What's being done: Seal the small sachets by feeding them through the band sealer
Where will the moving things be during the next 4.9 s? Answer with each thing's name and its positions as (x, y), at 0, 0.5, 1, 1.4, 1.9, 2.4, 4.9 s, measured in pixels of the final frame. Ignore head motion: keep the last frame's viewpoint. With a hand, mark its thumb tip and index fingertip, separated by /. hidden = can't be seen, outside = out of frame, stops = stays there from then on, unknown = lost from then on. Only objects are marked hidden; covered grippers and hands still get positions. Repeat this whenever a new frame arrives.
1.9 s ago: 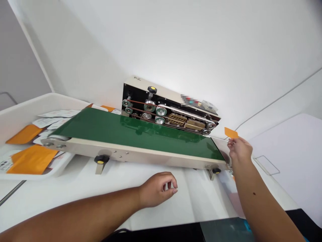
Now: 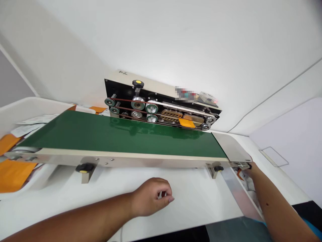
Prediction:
orange sachet: (187, 123) (187, 123) (187, 123) (186, 123) (220, 127) (220, 130) (123, 112)
left hand: (172, 199)/(168, 202) (172, 198)/(169, 202) (172, 198)/(168, 202) (172, 199)/(168, 202) (171, 196)/(167, 201) (172, 196)/(168, 201) (172, 191)/(164, 198)

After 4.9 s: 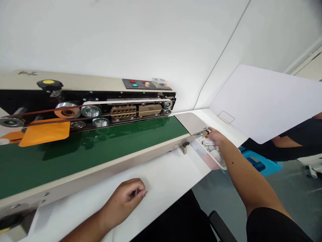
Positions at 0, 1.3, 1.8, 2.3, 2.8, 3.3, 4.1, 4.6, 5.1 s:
bunch of white and orange sachets: (210, 143) (210, 134) (227, 121) (145, 189) (143, 183) (141, 181) (134, 180) stops
white printed sachet: hidden hidden hidden hidden hidden hidden (151, 181) (151, 184) (175, 131)
left hand: (145, 189)/(140, 199) (145, 191)/(140, 199) (144, 190)/(140, 199) (139, 203)/(136, 185) (149, 201)/(152, 178) (140, 188)/(151, 182) (141, 192)/(148, 181) (141, 192)/(142, 183) (142, 195)/(141, 183)
right hand: (201, 134)/(203, 129) (203, 133)/(207, 131) (227, 121)/(232, 123) (164, 180)/(157, 180) (151, 196)/(145, 170) (153, 183)/(146, 178) (160, 177)/(154, 171) (161, 176)/(158, 174) (181, 132)/(178, 128)

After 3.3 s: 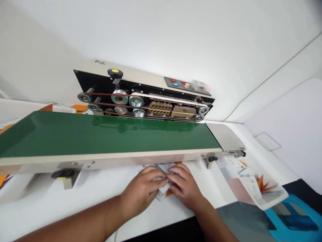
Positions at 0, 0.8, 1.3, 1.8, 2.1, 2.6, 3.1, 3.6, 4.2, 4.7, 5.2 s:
white printed sachet: hidden (171, 182) (170, 185) (209, 139) (218, 119) (200, 120) stops
white printed sachet: hidden hidden hidden hidden hidden hidden hidden hidden (168, 179) (169, 180) (165, 189)
left hand: (160, 184)/(172, 184) (160, 189)/(169, 180) (159, 189)/(162, 180) (160, 192)/(162, 180) (160, 193)/(163, 182) (160, 194)/(164, 190) (161, 198)/(170, 187) (159, 185)/(169, 176) (161, 189)/(166, 176) (157, 184)/(166, 175) (159, 192)/(161, 194)
right hand: (171, 184)/(165, 176) (181, 181)/(176, 172) (180, 181)/(177, 177) (216, 142)/(213, 136) (221, 124)/(223, 120) (211, 122)/(213, 118) (189, 181)/(184, 175) (167, 189)/(164, 172) (171, 184)/(167, 174) (174, 183)/(168, 175) (170, 186)/(164, 186)

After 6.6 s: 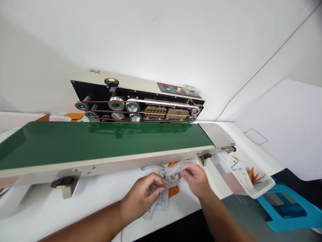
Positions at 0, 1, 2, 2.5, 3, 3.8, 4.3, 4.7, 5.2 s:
white printed sachet: (179, 169) (187, 121) (187, 121) (187, 121) (187, 121) (187, 121) hidden hidden hidden
white printed sachet: hidden hidden (163, 193) (164, 174) (163, 179) (209, 121) (195, 121) (182, 121) (182, 121)
left hand: (163, 188)/(162, 188) (166, 216)/(173, 191) (156, 192)/(165, 185) (156, 176)/(160, 169) (156, 174)/(160, 171) (160, 187)/(162, 190) (160, 189)/(162, 193) (161, 200)/(167, 183) (156, 181)/(160, 182)
right hand: (181, 169)/(178, 169) (191, 165)/(187, 161) (159, 193)/(152, 192) (173, 172)/(170, 162) (171, 174)/(170, 171) (210, 125)/(210, 124) (203, 121)/(203, 120) (167, 187)/(160, 185) (175, 182)/(167, 168)

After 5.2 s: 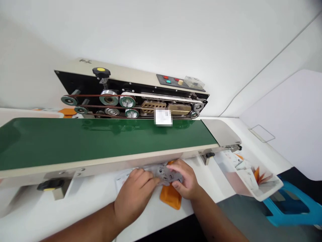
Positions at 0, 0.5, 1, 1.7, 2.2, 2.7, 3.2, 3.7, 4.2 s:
white printed sachet: (168, 175) (167, 173) (165, 178) (212, 121) (191, 119) stops
orange sachet: (171, 196) (171, 196) (171, 196) (171, 196) (172, 201) (169, 200) (165, 178) (165, 192) (168, 190)
left hand: (154, 182)/(158, 183) (158, 180)/(155, 187) (153, 182)/(155, 185) (160, 198)/(164, 200) (166, 223)/(174, 198) (166, 210)/(172, 194) (155, 180)/(159, 181) (159, 188)/(164, 174) (160, 191)/(162, 185)
right hand: (173, 185)/(166, 169) (171, 171)/(168, 165) (175, 181)/(170, 171) (222, 123)/(224, 122) (212, 138)/(211, 136) (176, 172)/(170, 172) (168, 189)/(162, 174) (164, 189)/(160, 177) (165, 184)/(166, 177)

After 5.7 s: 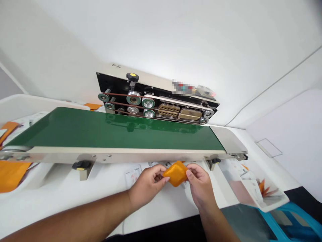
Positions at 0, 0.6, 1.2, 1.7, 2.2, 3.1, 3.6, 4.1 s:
orange sachet: (177, 173) (216, 125) (197, 121) stops
white printed sachet: hidden (180, 173) (178, 172) (181, 172) (178, 178) (231, 126) (208, 122) (195, 121)
left hand: (169, 177)/(168, 177) (168, 189)/(171, 187) (170, 191)/(171, 192) (168, 187)/(170, 190) (167, 186)/(171, 178) (167, 183)/(170, 172) (168, 185)/(171, 176) (169, 186)/(171, 180)
right hand: (184, 172)/(183, 170) (218, 123)/(218, 126) (180, 178)/(176, 170) (178, 176)/(180, 163) (181, 181)/(178, 170) (233, 132)/(234, 128) (211, 124)/(212, 122) (208, 163)/(205, 161)

